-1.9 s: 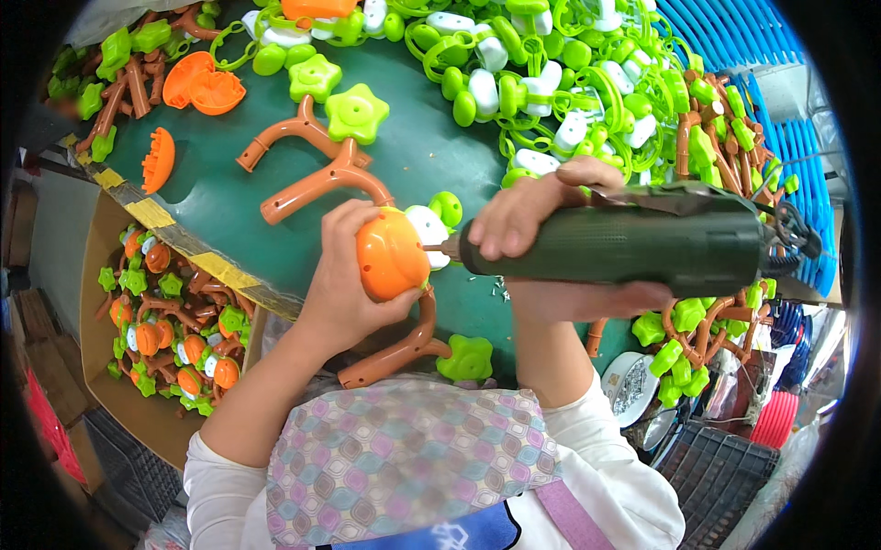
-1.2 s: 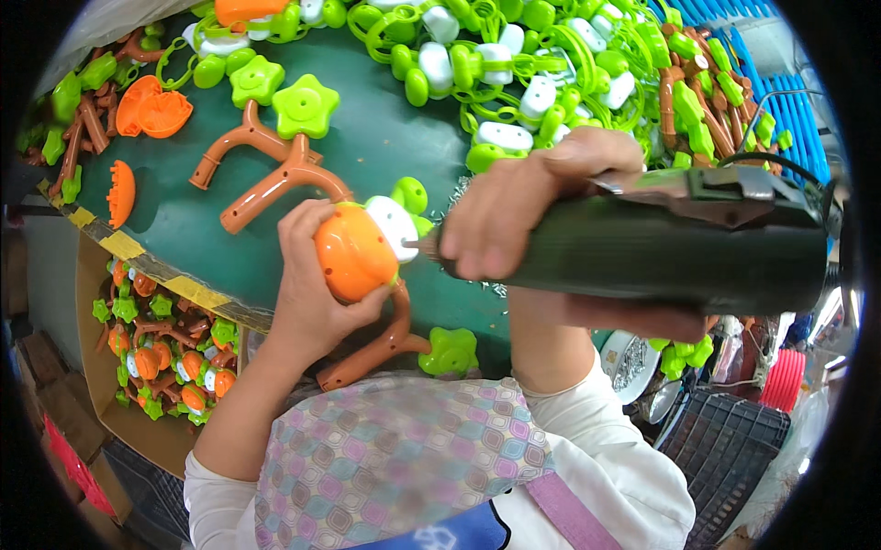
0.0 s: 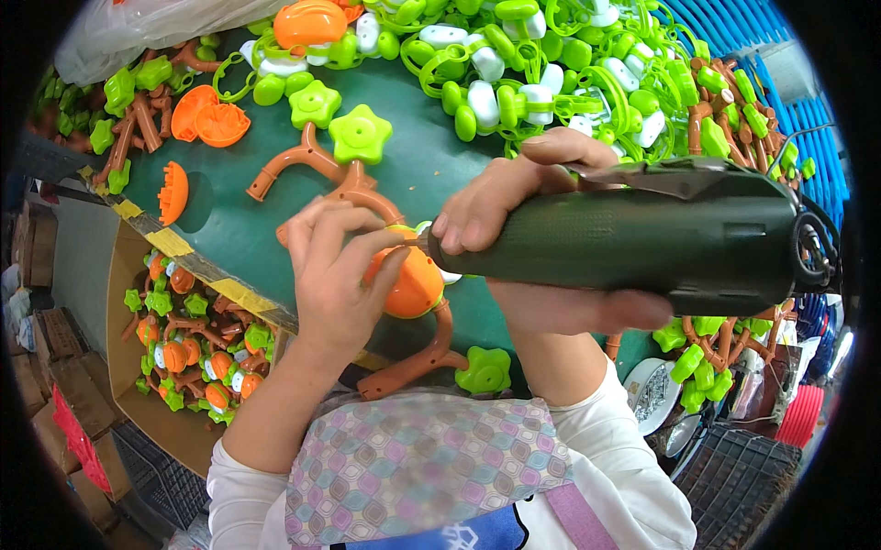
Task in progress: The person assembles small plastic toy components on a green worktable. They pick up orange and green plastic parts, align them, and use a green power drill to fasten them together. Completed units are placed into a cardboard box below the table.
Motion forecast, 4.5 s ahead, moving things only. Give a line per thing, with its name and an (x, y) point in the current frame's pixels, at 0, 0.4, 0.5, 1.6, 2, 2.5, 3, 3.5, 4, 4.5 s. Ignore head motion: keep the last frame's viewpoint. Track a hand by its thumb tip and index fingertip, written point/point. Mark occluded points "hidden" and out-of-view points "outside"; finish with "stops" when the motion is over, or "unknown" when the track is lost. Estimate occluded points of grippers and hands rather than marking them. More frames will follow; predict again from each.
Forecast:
dark green electric screwdriver: (626, 241) (606, 220) (609, 223) (517, 144) (693, 276) (663, 271) stops
assembled orange toy with brown branches: (407, 275) (401, 272) (402, 274) (409, 267) (410, 267) (131, 350) hidden hidden hidden hidden
brown branch with green star: hidden hidden hidden hidden (136, 108) (136, 108) (136, 108) (123, 110) (232, 279) (219, 259)
green ring with white eyes piece: (242, 69) (242, 69) (242, 69) (242, 69) (242, 69) (242, 69) (242, 69) (242, 69) (230, 46) (329, 251)
left hand: (397, 260)/(391, 227) (413, 277)/(382, 224) (403, 270)/(380, 228) (432, 289)/(392, 228) (439, 306)/(390, 225) (128, 354)/(112, 356) (149, 189)/(142, 179) (125, 130)/(112, 129) (247, 319)/(241, 289) (267, 261)/(293, 248)
right hand: (682, 348)/(534, 121) (662, 319)/(484, 117) (674, 324)/(494, 116) (514, 228)/(406, 121) (731, 322)/(665, 203) (685, 264)/(722, 266) (345, 224)/(332, 197) (281, 160)/(267, 141) (245, 62)/(249, 60) (392, 316)/(366, 301)

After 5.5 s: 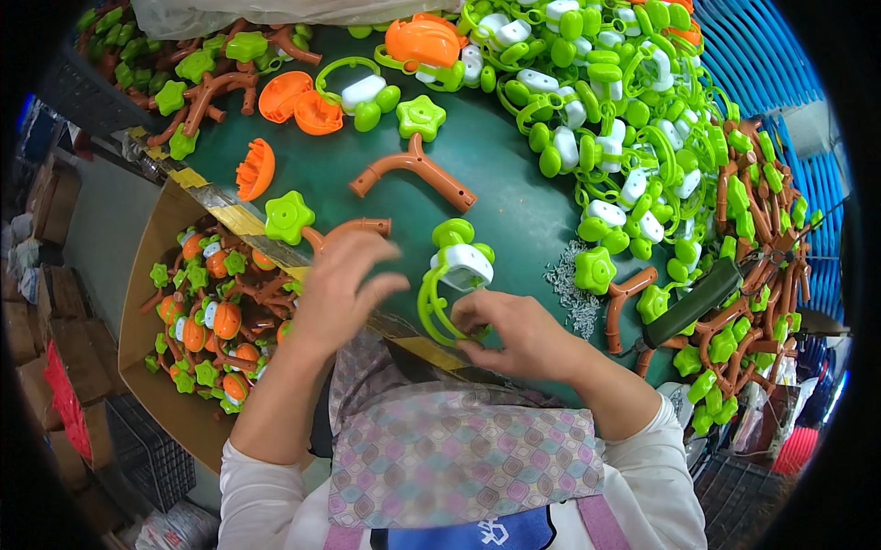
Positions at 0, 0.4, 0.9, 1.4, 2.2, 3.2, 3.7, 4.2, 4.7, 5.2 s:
brown branch with green star: (414, 159) (414, 159) (414, 159) (443, 187) (506, 233) (516, 252) (516, 242) (542, 251) (536, 230) (536, 230)
brown branch with green star: (322, 245) (352, 285) (353, 284) (364, 282) hidden (344, 273) (348, 250) (350, 234) stops
green ring with white eyes piece: (456, 280) (464, 266) (441, 267) (449, 278) (449, 278) (422, 245) (435, 223) (441, 222) (444, 227) (452, 204)
orange half shell: (421, 43) (421, 43) (421, 43) (421, 43) (421, 43) (421, 43) (421, 43) (421, 43) (407, 44) (452, 216)
left hand: (396, 280)/(396, 258) (389, 304)/(397, 286) (410, 319)/(419, 301) (395, 236)/(380, 189) (442, 253)/(447, 220) (422, 306)/(425, 292) (423, 286)/(437, 269) (421, 281)/(437, 260) (436, 295)/(455, 264) (437, 217)/(438, 189)
right hand: (461, 345)/(454, 317) (459, 333)/(450, 312) (426, 280)/(421, 264) (427, 200)/(410, 183) (458, 252)/(466, 235) (488, 254)/(480, 233) (463, 281)/(460, 256) (468, 256)/(472, 234) (406, 68)/(407, 17) (448, 249)/(444, 201)

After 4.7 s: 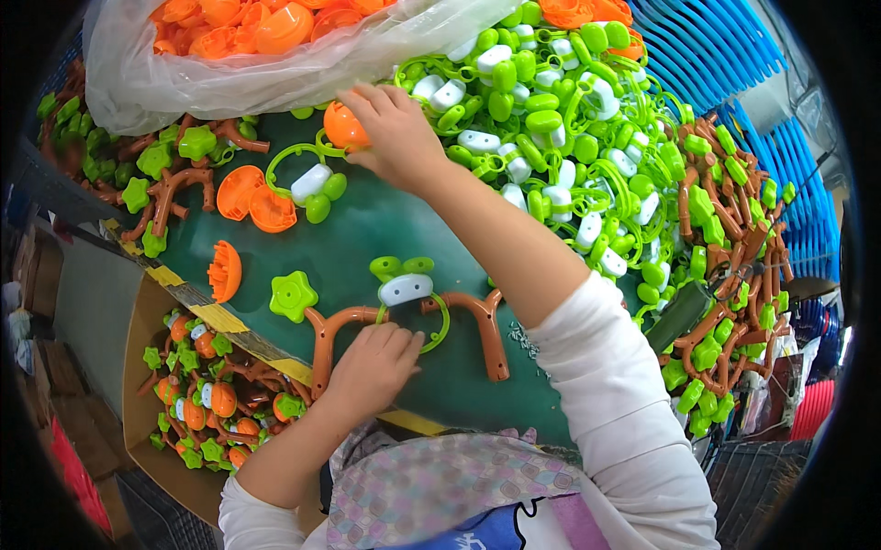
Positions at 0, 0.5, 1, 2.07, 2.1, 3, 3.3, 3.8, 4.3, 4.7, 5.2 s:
brown branch with green star: (485, 308) (485, 308) (485, 308) (453, 322) (451, 324) (449, 338) (446, 335) (449, 341) (447, 342) (451, 341) (456, 366)
brown branch with green star: (325, 327) (325, 327) (325, 327) (303, 352) (299, 344) (293, 333) (294, 332) (297, 333) (293, 333) (296, 355) (303, 308)
green ring with white eyes piece: (409, 302) (409, 290) (410, 302) (378, 310) (376, 309) (376, 325) (379, 320) (380, 322) (378, 327) (377, 331) (391, 340)
orange half shell: (348, 125) (409, 304) (446, 363) (398, 344) (396, 343) (386, 343) (385, 342) (381, 345) (379, 350) (380, 356) (393, 345)
left hand: (411, 367)/(423, 337) (396, 305)/(394, 276) (394, 354)/(393, 337) (384, 347)/(396, 318) (384, 347)/(396, 318) (313, 341)/(364, 317) (323, 368)/(326, 348) (348, 350)/(347, 332) (369, 354)/(352, 332) (362, 357)/(365, 329) (379, 338)/(372, 311)
right hand: (352, 149)/(344, 98) (409, 336)/(400, 290) (464, 387)/(467, 371) (437, 316)/(429, 290) (437, 319)/(427, 294) (438, 334)/(427, 315) (437, 330)/(427, 311) (443, 341)/(434, 319) (438, 344)/(426, 324) (442, 340)/(429, 323) (338, 315)/(344, 281)

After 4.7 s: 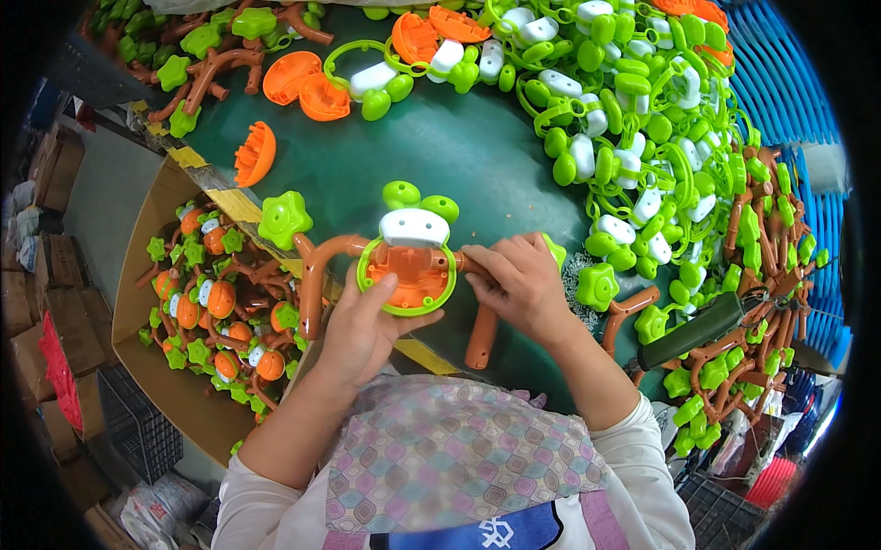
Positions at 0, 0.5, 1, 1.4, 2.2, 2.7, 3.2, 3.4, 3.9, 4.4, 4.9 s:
brown branch with green star: (493, 275) (491, 303) (498, 320) (497, 323) (497, 254) (502, 288) (487, 253) (493, 259) (500, 281) (505, 260) (499, 281)
brown branch with green star: (314, 257) (333, 207) (355, 208) (364, 214) (314, 202) (338, 198) (322, 214) (329, 223) (341, 252) (342, 236) (342, 231)
green ring with white eyes piece: (410, 249) (421, 262) (455, 259) (452, 263) (419, 212) (423, 210) (407, 213) (417, 225) (435, 252) (440, 233) (442, 199)
orange half shell: (407, 276) (423, 268) (441, 270) (439, 273) (409, 236) (406, 244) (401, 236) (412, 249) (427, 276) (430, 259) hidden
orange domed cover shell: hidden hidden hidden hidden hidden hidden hidden hidden outside outside (434, 237)
left hand: (388, 273)/(396, 245) (410, 256)/(408, 227) (421, 270)/(426, 226) (423, 266)/(432, 233) (390, 228)/(385, 205) (403, 242)/(405, 199) (386, 246)/(382, 206) (395, 259)/(389, 219) (407, 286)/(403, 253) (409, 268)/(395, 231) (415, 265)/(415, 218)
right hand: (476, 275)/(469, 252) (375, 218)/(390, 183) (392, 229)/(390, 213) (404, 232)/(411, 215) (469, 262)/(471, 231) (410, 277)/(399, 206) (490, 128)/(501, 81) (505, 9)/outside outside outside (437, 277)/(434, 211)

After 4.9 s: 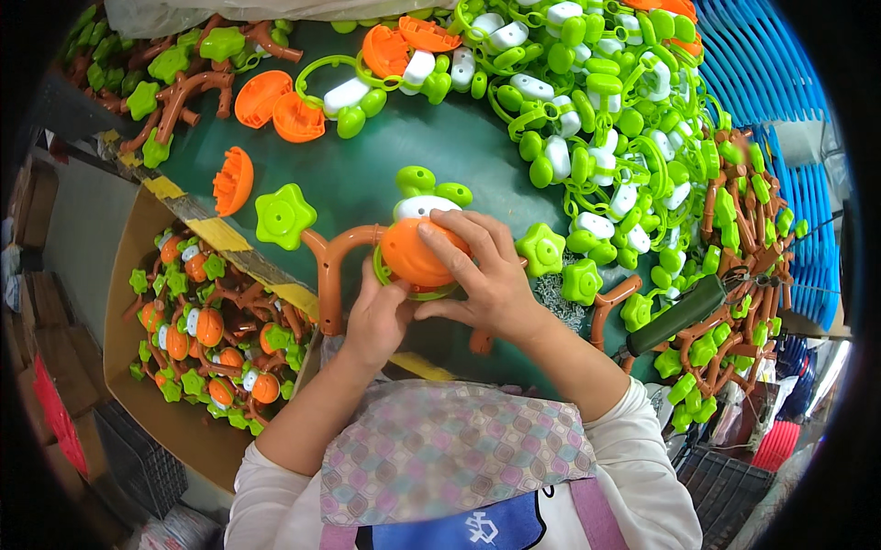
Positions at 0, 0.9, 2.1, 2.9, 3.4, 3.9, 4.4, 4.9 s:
dark green electric screwdriver: (676, 315) (676, 315) (676, 315) (676, 315) (676, 315) (699, 314) (651, 371) (675, 354)
brown branch with green star: (487, 289) (497, 350) (487, 370) (496, 372) stops
brown branch with green star: (329, 253) (358, 214) (445, 218) (452, 221) (451, 224) (451, 223) (452, 221) (459, 222)
green ring with white eyes piece: (424, 213) (475, 255) (496, 282) (509, 283) (507, 287) (505, 285) (510, 285) (516, 284)
orange domed cover shell: (421, 253) (440, 285) (466, 294) (474, 298) (474, 300) (473, 299) (478, 298) (484, 295)
left hand: (404, 280)/(399, 233) (442, 291)/(424, 235) (481, 283)/(458, 254) (492, 291)/(468, 261) (490, 295)/(463, 259) (490, 294)/(465, 261) (497, 291)/(472, 261) (502, 288)/(479, 261)
right hand: (427, 291)/(421, 229) (446, 230)/(459, 193) (557, 342)/(554, 334) (497, 340)/(502, 332) (668, 330)/(692, 328) (736, 318)/(707, 273) (619, 409)/(583, 335) (672, 397)/(627, 279)

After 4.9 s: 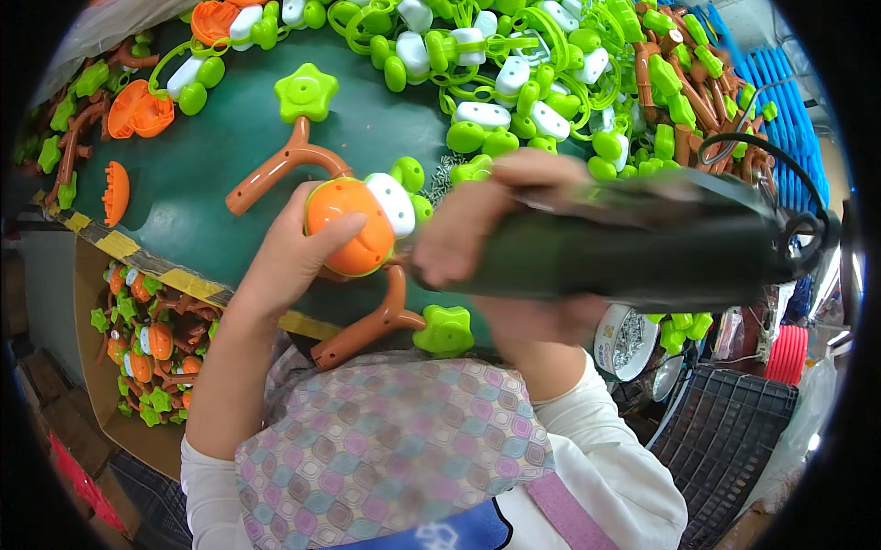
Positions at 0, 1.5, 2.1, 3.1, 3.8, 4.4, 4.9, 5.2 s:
dark green electric screwdriver: (606, 245) (629, 168) (551, 110) (612, 176) (597, 164) (452, 101) (657, 157) (589, 200)
brown branch with green star: (394, 315) (382, 304) (381, 305) (386, 297) (389, 297) (397, 299) (385, 300) (378, 300)
brown branch with green star: (297, 151) (290, 137) (290, 141) (300, 128) (300, 125) (304, 132) (304, 120) (292, 128)
green ring with white eyes piece: (388, 205) (380, 186) (377, 197) (382, 187) (385, 178) (387, 181) (389, 183) (375, 188)
orange domed cover shell: (350, 227) (344, 212) (348, 217) (352, 209) (346, 199) (355, 240) (349, 204) (341, 207)
left hand: (358, 210)/(345, 190) (352, 235)/(350, 221) (366, 243)/(350, 175) (375, 238)/(373, 190) (351, 241)/(352, 223) (379, 252)/(340, 173) (371, 240)/(318, 157) (363, 241)/(325, 161)
right hand: (606, 324)/(477, 138) (689, 267)/(565, 63) (503, 174)/(414, 80) (613, 214)/(526, 132) (665, 284)/(541, 81) (386, 234)/(315, 109) (695, 295)/(495, 61) (580, 244)/(501, 165)

